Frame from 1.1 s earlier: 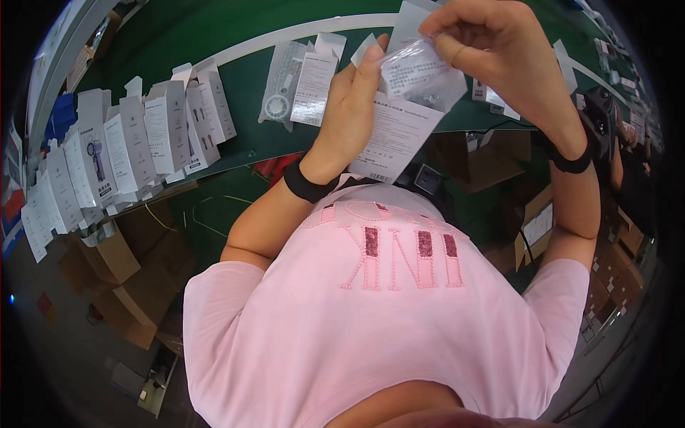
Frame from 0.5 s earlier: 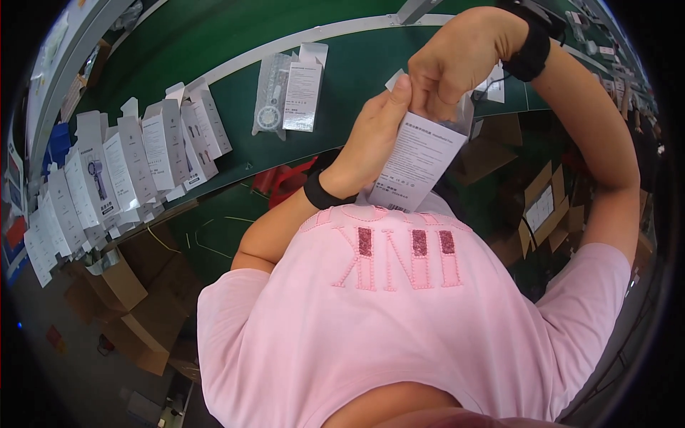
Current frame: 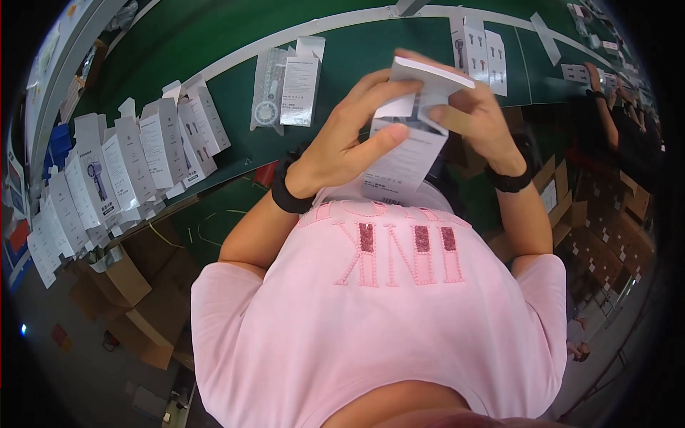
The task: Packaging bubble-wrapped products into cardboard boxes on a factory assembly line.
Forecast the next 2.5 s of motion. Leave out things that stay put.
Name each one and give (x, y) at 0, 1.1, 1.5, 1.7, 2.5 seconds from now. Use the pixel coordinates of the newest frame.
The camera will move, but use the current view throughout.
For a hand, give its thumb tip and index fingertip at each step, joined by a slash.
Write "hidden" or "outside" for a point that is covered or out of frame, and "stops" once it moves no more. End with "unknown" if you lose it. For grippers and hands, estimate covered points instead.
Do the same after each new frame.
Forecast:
white printed product box: (409, 137) (542, 52) (525, 48) stops
white product box with open flap: (300, 89) (300, 89) (321, 71) (355, 81) (344, 109)
left hand: (409, 140)/(411, 88) (416, 67)/(372, 34) (330, 87)/(295, 65) (360, 82)/(334, 57) (283, 106)/(245, 93)
right hand: (434, 116)/(414, 64) (561, 65)/(555, 63) (537, 42)/(549, 43) (466, 36)/(470, 15) (377, 40)/(377, 19)

